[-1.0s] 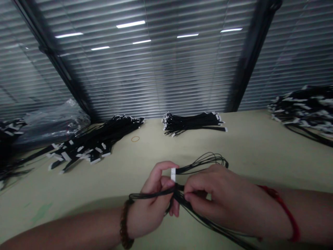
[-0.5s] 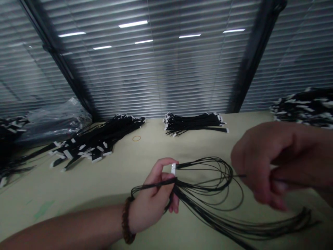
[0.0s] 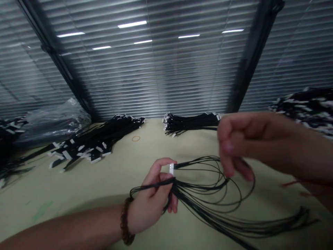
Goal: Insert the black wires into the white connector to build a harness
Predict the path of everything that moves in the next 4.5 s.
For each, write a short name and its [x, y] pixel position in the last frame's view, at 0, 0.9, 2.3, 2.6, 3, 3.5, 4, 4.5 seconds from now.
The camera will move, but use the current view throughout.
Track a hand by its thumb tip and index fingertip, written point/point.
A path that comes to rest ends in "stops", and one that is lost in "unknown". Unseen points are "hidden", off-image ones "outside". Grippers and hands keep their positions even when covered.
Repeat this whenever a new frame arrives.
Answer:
black wire bundle with white connector: [178, 185] [179, 187] [181, 193] [181, 192] [182, 188] [182, 187] [181, 189] [181, 192]
left hand: [175, 175]/[173, 167] [174, 176]/[174, 168] [180, 182]/[179, 175] [179, 182]/[178, 175] [179, 177]/[178, 172] [179, 178]/[177, 172] [178, 179]/[176, 172] [178, 181]/[177, 175]
right hand: [216, 140]/[220, 155] [199, 188]/[208, 200] [192, 200]/[191, 206] [195, 196]/[193, 201] [240, 134]/[237, 138] [269, 66]/[259, 68] [200, 182]/[208, 188] [200, 183]/[208, 190]

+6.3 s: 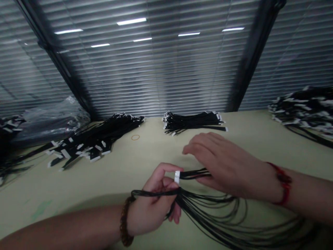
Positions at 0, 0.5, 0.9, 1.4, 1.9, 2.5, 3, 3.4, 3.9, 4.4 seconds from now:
black wire bundle with white connector: [183, 194] [179, 186] [179, 185] [180, 190] [181, 188] [180, 187] [180, 188] [181, 192] stops
left hand: [179, 183]/[180, 176] [177, 176]/[176, 168] [175, 175]/[175, 168] [177, 180]/[177, 171] [176, 178]/[177, 170] [176, 178]/[176, 170] [177, 178]/[177, 171] [177, 181]/[178, 172] [178, 182]/[179, 175] [179, 184]/[179, 176]
right hand: [193, 168]/[186, 155] [198, 181]/[187, 147] unknown

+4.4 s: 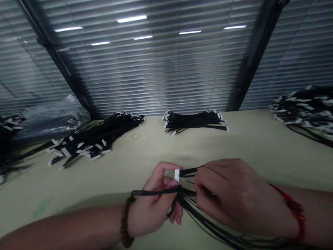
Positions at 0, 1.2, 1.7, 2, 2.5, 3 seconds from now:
black wire bundle with white connector: [183, 193] [185, 194] [183, 191] [183, 190] [183, 186] [180, 189]
left hand: [180, 183]/[180, 176] [183, 183]/[182, 178] [183, 179]/[181, 174] [181, 177]/[179, 172] [180, 176]/[177, 170] [177, 179]/[175, 172]
right hand: [199, 184]/[204, 192] [190, 185]/[195, 190] [190, 202]/[188, 215] [204, 181]/[211, 190] [299, 75]/[300, 99] [197, 185]/[203, 194]

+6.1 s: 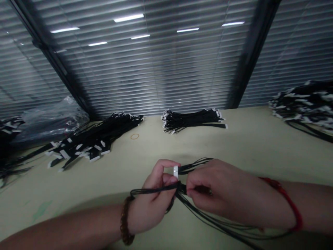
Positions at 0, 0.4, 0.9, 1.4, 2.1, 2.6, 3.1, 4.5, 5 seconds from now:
black wire bundle with white connector: [181, 188] [179, 181] [179, 181] [178, 182] [180, 185] [180, 184] [180, 184] [182, 188] [182, 190]
left hand: [178, 179]/[178, 171] [175, 173]/[175, 167] [175, 171]/[174, 165] [175, 171]/[175, 164] [177, 173]/[176, 167] [177, 174]/[176, 165] [176, 174]/[176, 166] [176, 177]/[178, 169] [175, 178]/[178, 170]
right hand: [194, 189]/[197, 199] [220, 196]/[211, 221] [283, 72]/[246, 107] [204, 175]/[206, 180] [195, 176]/[199, 180] [194, 199]/[193, 203] [199, 195]/[193, 198] [206, 186]/[207, 197] [208, 187]/[207, 196]

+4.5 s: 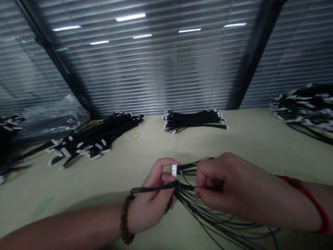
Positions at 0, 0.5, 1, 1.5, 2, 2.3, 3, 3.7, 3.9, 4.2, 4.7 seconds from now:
black wire bundle with white connector: [181, 188] [182, 190] [182, 189] [182, 189] [181, 190] [181, 188] [181, 188] [178, 191] [176, 185] [176, 181] [178, 185]
left hand: [175, 177]/[178, 169] [175, 178]/[178, 170] [176, 178]/[179, 171] [176, 179]/[179, 171] [177, 180]/[178, 173] [178, 176]/[178, 172] [179, 177]/[179, 173] [171, 181]/[172, 170] [171, 173]/[171, 165] [172, 169]/[170, 162] [173, 174]/[174, 165]
right hand: [206, 187]/[206, 197] [207, 188]/[207, 197] [208, 178]/[212, 188] [204, 175]/[211, 184] [190, 180]/[192, 186] [187, 178]/[192, 185] [185, 181]/[188, 185] [191, 149]/[189, 139] [192, 174]/[185, 145] [218, 205]/[229, 220] [194, 197]/[193, 206]

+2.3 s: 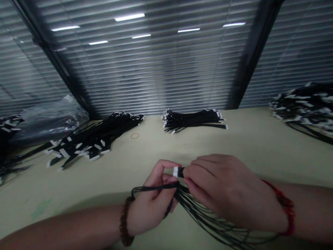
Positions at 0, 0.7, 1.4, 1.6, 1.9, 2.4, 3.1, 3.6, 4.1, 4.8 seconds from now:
black wire bundle with white connector: [182, 189] [181, 189] [178, 191] [176, 185] [176, 182] [178, 185] [178, 182] [177, 183] [179, 186] [178, 186]
left hand: [178, 177]/[178, 173] [179, 177]/[179, 173] [172, 181]/[172, 171] [171, 174]/[171, 165] [172, 169]/[170, 162] [173, 175]/[174, 165] [175, 170]/[173, 163] [174, 171]/[173, 163] [174, 175]/[174, 167] [174, 173]/[174, 166]
right hand: [188, 178]/[193, 186] [185, 182]/[188, 185] [191, 149]/[189, 139] [192, 174]/[185, 145] [219, 206]/[230, 221] [194, 198]/[194, 207] [251, 113]/[269, 127] [217, 160]/[219, 166] [197, 177]/[202, 185] [204, 193]/[201, 195]

